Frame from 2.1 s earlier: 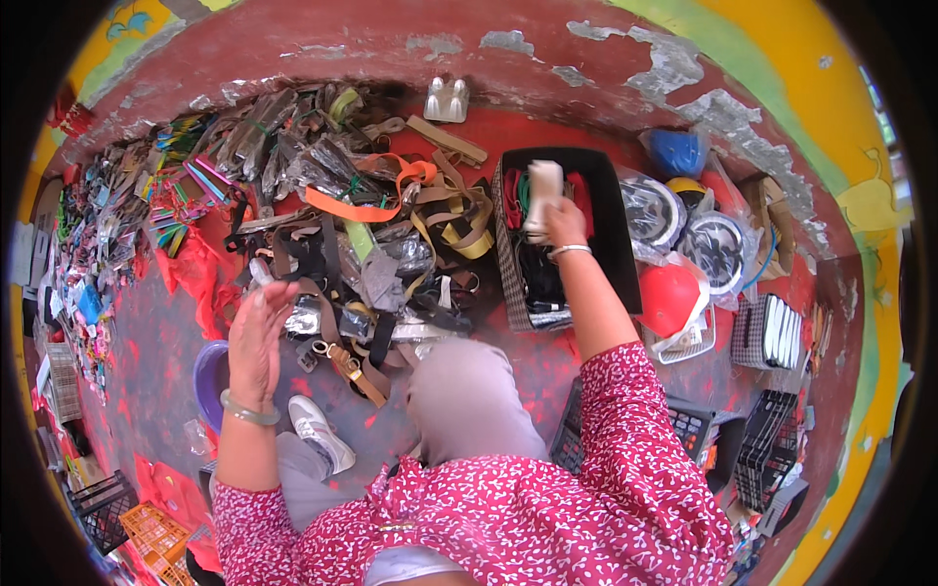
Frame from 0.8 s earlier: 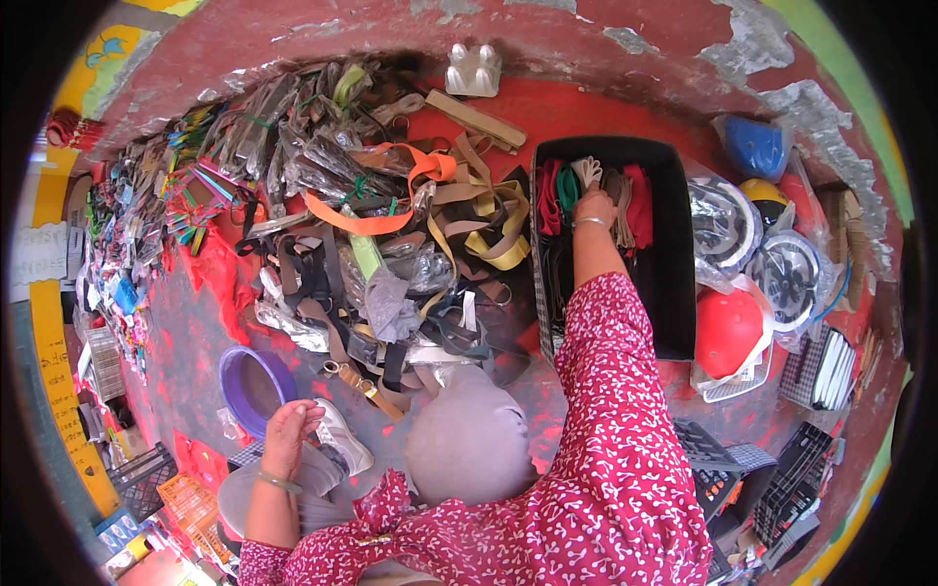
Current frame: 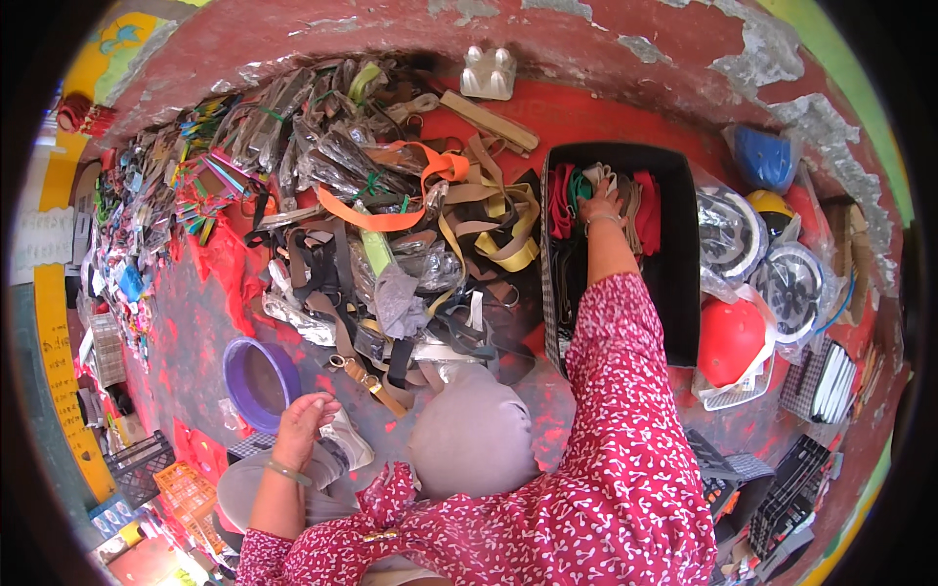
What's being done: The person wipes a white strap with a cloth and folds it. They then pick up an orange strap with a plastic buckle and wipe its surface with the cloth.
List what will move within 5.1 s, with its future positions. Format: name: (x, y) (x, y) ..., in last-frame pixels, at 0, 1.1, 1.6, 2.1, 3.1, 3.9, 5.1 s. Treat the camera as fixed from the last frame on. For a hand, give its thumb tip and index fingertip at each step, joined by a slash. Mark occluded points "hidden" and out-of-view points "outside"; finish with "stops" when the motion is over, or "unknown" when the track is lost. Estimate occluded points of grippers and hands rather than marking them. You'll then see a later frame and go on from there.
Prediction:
folded off-white strap: (599, 183) (608, 191) stops
left hand: (319, 402)/(329, 398) (337, 407)/(346, 406) (337, 410)/(347, 410) (341, 413)/(352, 412) (346, 410)/(356, 410) stops
right hand: (582, 196)/(609, 179) (619, 171)/(627, 176) (611, 193)/(625, 191) (588, 201)/(594, 204) (587, 200)/(591, 202) (593, 200)/(599, 206) (617, 193)/(618, 196)

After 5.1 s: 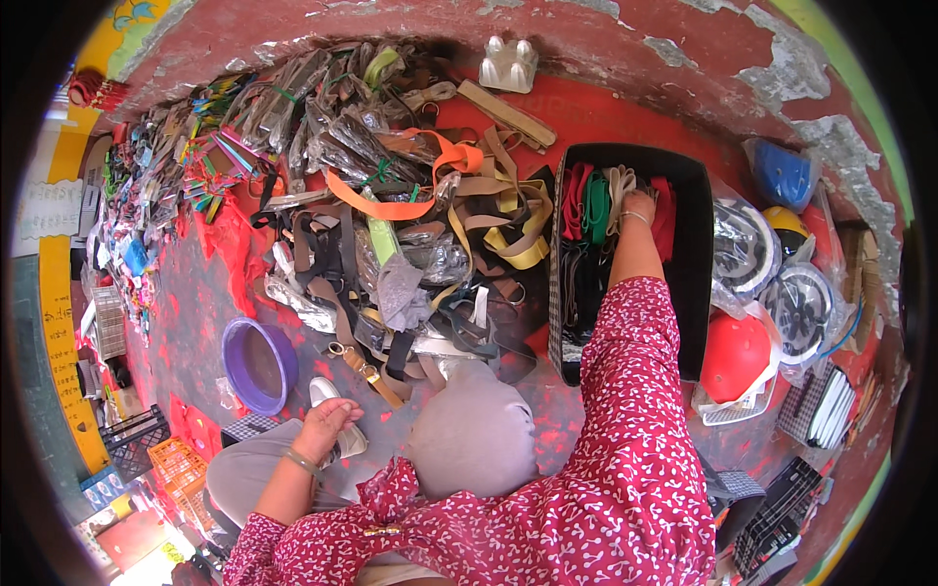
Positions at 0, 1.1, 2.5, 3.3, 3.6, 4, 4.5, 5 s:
right hand: (624, 194)/(626, 197) (614, 206)/(626, 203) (603, 201)/(611, 205) (612, 211)/(620, 218) (586, 214)/(598, 213) (588, 221)/(595, 218) (598, 220)/(605, 219) (587, 212)/(594, 213)

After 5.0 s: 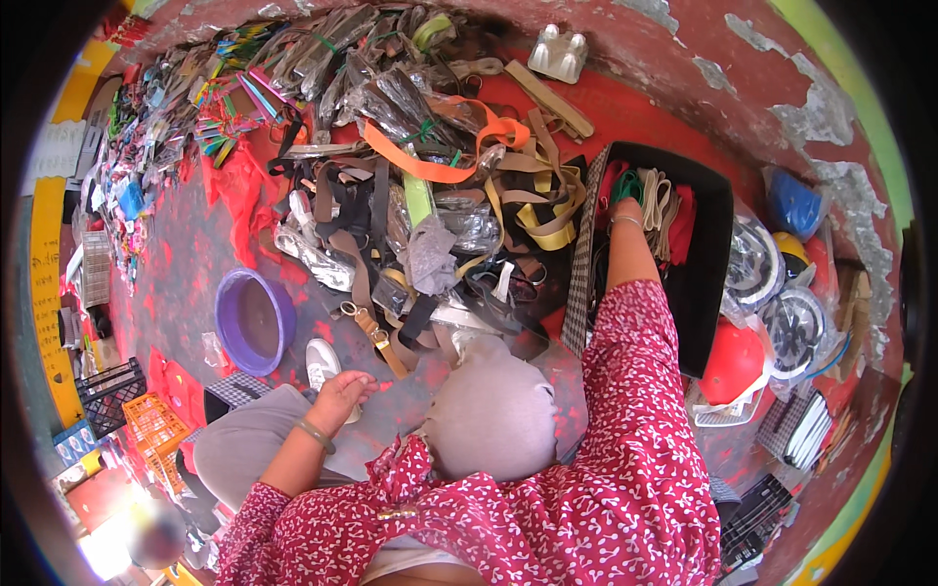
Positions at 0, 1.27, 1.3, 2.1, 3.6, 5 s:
orange strap with plastic buckle: (454, 148) (315, 163) (283, 163) (82, 142) (150, 449) (185, 430)
left hand: (363, 380)/(373, 381) (236, 349)/(254, 338) (233, 348)/(251, 338) (232, 320)/(252, 315) (160, 405)/(151, 353) (196, 395)/(194, 343)
right hand: (614, 205)/(620, 208) (352, 156)/(355, 150) (329, 142)/(328, 141) unknown

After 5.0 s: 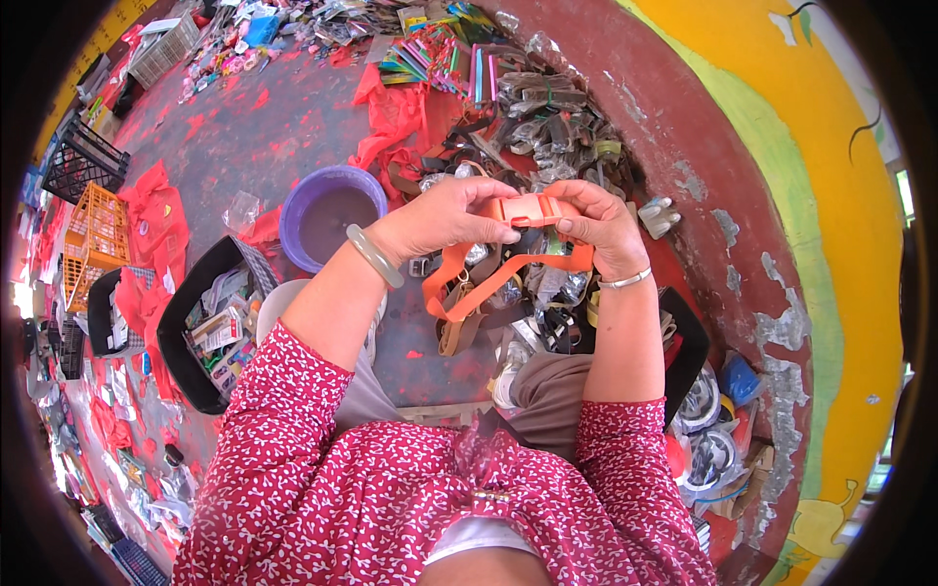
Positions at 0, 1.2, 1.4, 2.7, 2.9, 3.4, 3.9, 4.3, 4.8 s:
orange strap with plastic buckle: (513, 242) (531, 258) (524, 257) (522, 230) (517, 234) (505, 247) (507, 250) (499, 260) (495, 263)
left hand: (511, 229)/(521, 200) (510, 267)/(514, 224) (508, 267)/(508, 225) (517, 241)/(503, 220) (508, 247)/(496, 216) (509, 253)/(513, 207) (514, 259)/(519, 199) (514, 236)/(512, 237) (505, 231)/(504, 220)
right hand: (561, 221)/(554, 187) (564, 242)/(547, 219) (559, 245)/(549, 236) (572, 221)/(560, 207) (564, 229)/(555, 208) (526, 249)/(533, 205) (520, 252)/(532, 212) (517, 257)/(525, 222) (513, 257)/(521, 217)

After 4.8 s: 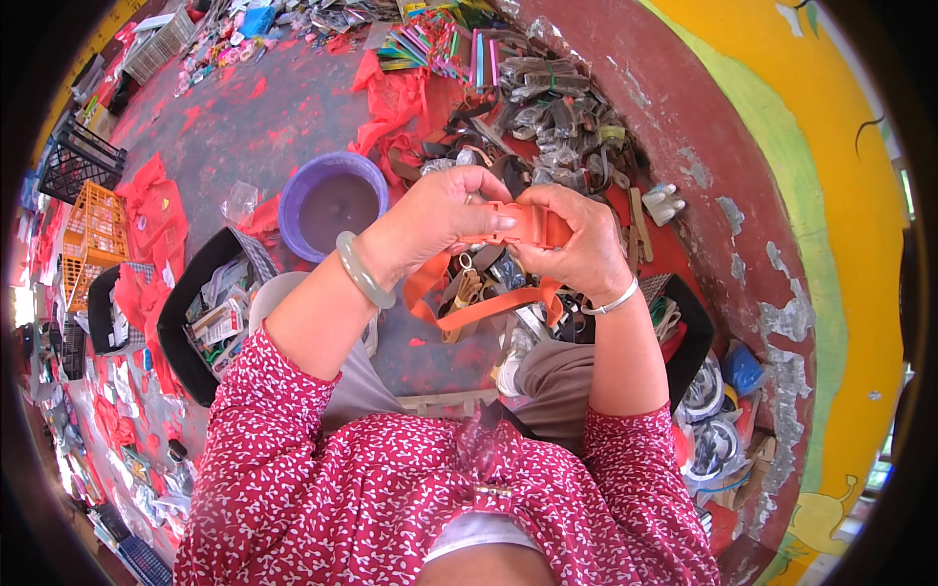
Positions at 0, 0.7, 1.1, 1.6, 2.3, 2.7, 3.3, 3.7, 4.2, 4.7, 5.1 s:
orange strap with plastic buckle: (501, 249) (502, 237) (511, 228) (514, 244) (514, 209) (512, 228) (525, 240) stops
left hand: (511, 216)/(510, 205) (498, 214)/(500, 197) (501, 213)/(501, 193) (501, 223)/(503, 205) (510, 221)/(509, 197) (506, 235)/(502, 191) (509, 254)/(513, 205) (507, 261)/(522, 210) (502, 270)/(520, 212) (504, 263)/(519, 209) (517, 258)/(521, 207)
right hand: (519, 243)/(527, 202) (514, 236)/(533, 204) (546, 218)/(549, 210) (540, 237)/(536, 225) (555, 208)/(549, 185) (554, 214)/(552, 180) (551, 211)/(555, 233) stops

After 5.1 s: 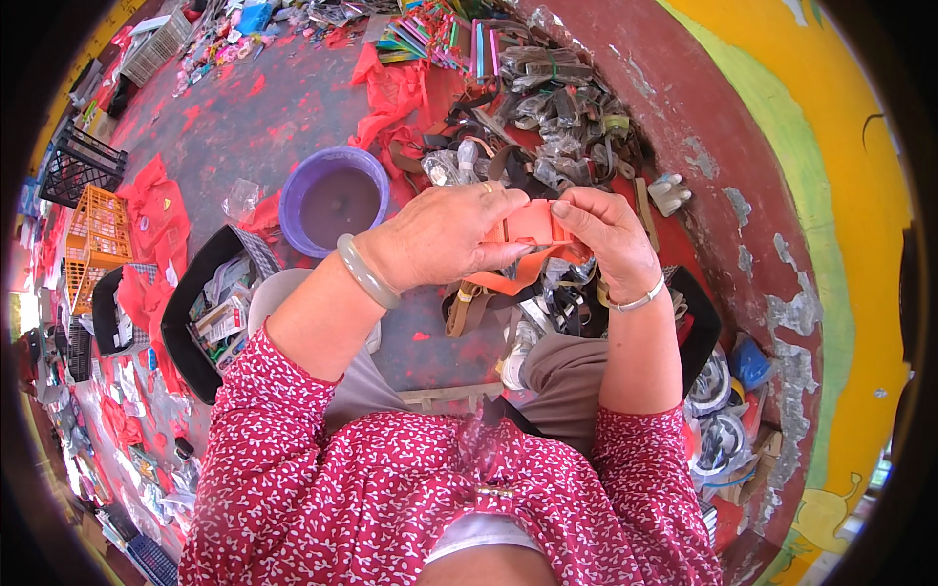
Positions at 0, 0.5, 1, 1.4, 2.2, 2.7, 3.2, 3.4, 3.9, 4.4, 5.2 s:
orange strap with plastic buckle: (528, 237) (518, 235) (514, 244) (512, 244) (521, 238) (526, 241) (538, 235) (535, 231) (520, 210) (524, 207) (482, 198)
left hand: (516, 252)/(520, 200) (509, 244)/(505, 194) (505, 258)/(512, 217) (507, 254)/(515, 221) (506, 245)/(511, 202) (510, 253)/(522, 204) (518, 248)/(525, 198) (523, 244)/(529, 192) (511, 218)/(517, 187) (516, 172)/(537, 196) (460, 126)/(490, 140)
right hand: (558, 200)/(560, 225) (528, 242)/(533, 191) (525, 249)/(534, 209) (525, 243)/(532, 210) (544, 202)/(541, 226) (555, 203)/(551, 225) (564, 200)/(562, 215) (569, 191)/(562, 200) (563, 199)/(554, 181) (594, 168)/(584, 154) (559, 177)/(563, 149)

